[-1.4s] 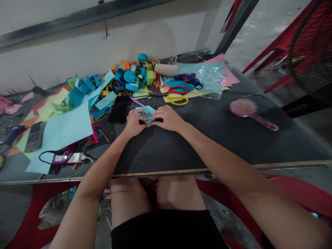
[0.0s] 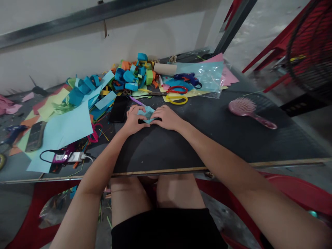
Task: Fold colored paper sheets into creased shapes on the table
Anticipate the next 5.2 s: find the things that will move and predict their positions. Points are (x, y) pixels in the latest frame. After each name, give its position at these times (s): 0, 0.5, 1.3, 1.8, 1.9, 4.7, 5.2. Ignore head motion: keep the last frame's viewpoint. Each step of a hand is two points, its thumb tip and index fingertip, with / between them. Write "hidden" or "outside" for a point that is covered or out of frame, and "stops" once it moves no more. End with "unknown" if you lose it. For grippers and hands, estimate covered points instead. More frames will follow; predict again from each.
left hand: (149, 125)/(146, 123) (148, 126)/(148, 123) (147, 123)/(149, 117) (145, 120)/(146, 118) (147, 121)/(149, 119) (149, 121)/(148, 121) (150, 123)/(149, 123)

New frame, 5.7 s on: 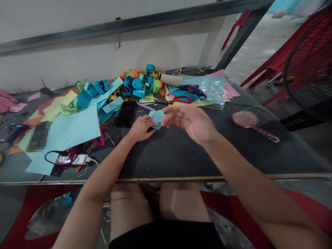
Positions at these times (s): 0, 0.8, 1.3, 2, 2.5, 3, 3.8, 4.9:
light blue folded paper: (157, 118) (162, 126) (152, 129) (156, 136) (156, 125) (157, 126) (162, 130) (160, 129)
left hand: (154, 130)/(156, 128) (156, 129)/(155, 119) (143, 124)/(149, 125) (155, 138)/(153, 131) (152, 127)/(151, 129) (155, 130)/(153, 132) (156, 132)/(164, 131) (155, 136)/(157, 134)
right hand: (171, 108)/(160, 111) (160, 119)/(158, 113) (160, 129)/(157, 125) (157, 138)/(157, 135) (159, 125)/(158, 127) (159, 125)/(159, 128) (164, 125)/(162, 129) (166, 134)/(161, 131)

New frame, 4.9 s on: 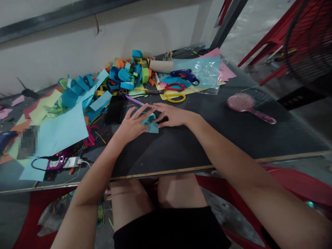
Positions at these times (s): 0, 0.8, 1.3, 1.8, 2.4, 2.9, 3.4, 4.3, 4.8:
light blue folded paper: (151, 123) (146, 114) (146, 114) (148, 115) (146, 116) stops
left hand: (146, 131)/(149, 129) (144, 122)/(142, 125) (146, 121)/(144, 121) (146, 120)/(144, 124) (144, 116)/(142, 123) (143, 117)/(140, 124) (143, 119)/(142, 125) (141, 120)/(140, 122) (146, 124)/(144, 123)
right hand: (158, 127)/(153, 124) (152, 126)/(149, 121) (147, 123)/(152, 122) (148, 120)/(154, 122) (148, 126)/(153, 124) (148, 125)/(150, 117) (147, 127)/(147, 117) (148, 124)/(147, 120) (148, 123)/(150, 123)

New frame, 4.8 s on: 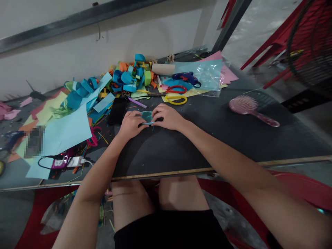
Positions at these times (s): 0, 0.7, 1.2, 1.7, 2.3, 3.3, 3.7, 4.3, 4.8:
left hand: (148, 125)/(146, 125) (150, 126)/(147, 127) (151, 127)/(143, 108) (149, 124)/(146, 115) (149, 125)/(145, 123) (149, 124)/(146, 125) stops
right hand: (150, 124)/(152, 124) (150, 124)/(152, 126) (151, 127)/(147, 111) (151, 121)/(150, 121) (152, 120)/(147, 106) (149, 121)/(149, 122) (150, 122)/(151, 122) stops

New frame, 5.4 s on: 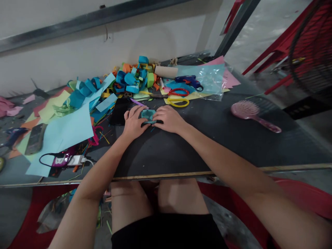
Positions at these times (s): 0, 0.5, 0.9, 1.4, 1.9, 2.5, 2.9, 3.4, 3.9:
light blue folded paper: (148, 116) (149, 118) (150, 117) (151, 115) (155, 116) (151, 115) (146, 115) (129, 109) (119, 107)
left hand: (149, 124)/(148, 124) (151, 125)/(149, 128) (149, 125)/(149, 122) (148, 122)/(148, 120) (148, 120)/(148, 112) (142, 117)/(144, 119) (140, 117)/(140, 113) (123, 109)/(120, 103) (118, 110)/(112, 103)
right hand: (152, 124)/(151, 122) (153, 122)/(152, 126) (152, 125)/(150, 124) (156, 111)/(153, 107) (156, 114)/(153, 111) (148, 120)/(150, 111) (145, 124)/(143, 109) (154, 121)/(145, 115) (156, 120)/(149, 108)

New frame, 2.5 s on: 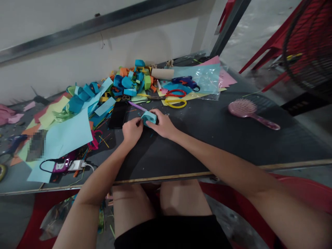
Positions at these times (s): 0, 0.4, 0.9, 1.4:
light blue folded paper: (149, 118) (145, 117) (128, 112) (118, 110)
left hand: (141, 120)/(143, 121) (139, 120)/(138, 116) (122, 113)/(119, 107) (117, 114)/(110, 107)
right hand: (146, 123)/(148, 114) (144, 127)/(142, 112) (153, 123)/(144, 118) (154, 122)/(147, 111)

